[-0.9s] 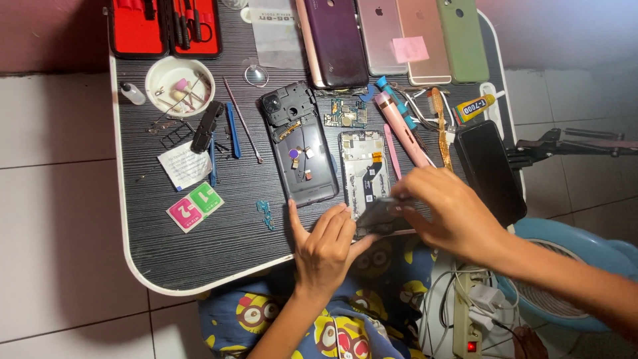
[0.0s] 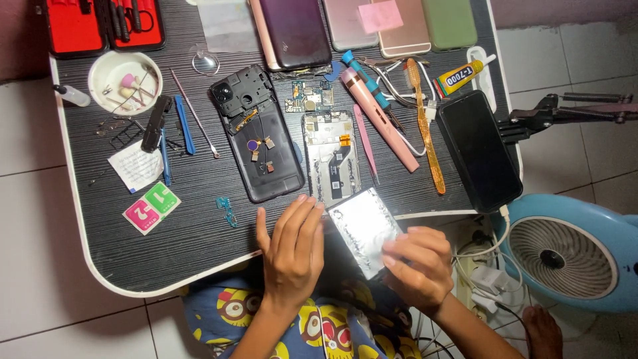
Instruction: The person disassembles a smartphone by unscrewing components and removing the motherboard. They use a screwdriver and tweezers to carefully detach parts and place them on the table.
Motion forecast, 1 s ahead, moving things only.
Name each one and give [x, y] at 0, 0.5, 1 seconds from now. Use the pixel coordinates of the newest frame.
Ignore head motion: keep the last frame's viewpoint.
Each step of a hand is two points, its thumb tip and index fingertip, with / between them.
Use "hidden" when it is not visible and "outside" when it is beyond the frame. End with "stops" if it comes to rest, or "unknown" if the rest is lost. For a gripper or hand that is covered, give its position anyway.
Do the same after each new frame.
silver phone battery: [366, 231] [324, 283] [329, 266]
left hand: [314, 218]/[321, 209] [327, 284]/[320, 268] [324, 260]/[324, 257]
right hand: [381, 263]/[387, 261] [369, 322]/[350, 231] [333, 269]/[321, 249]

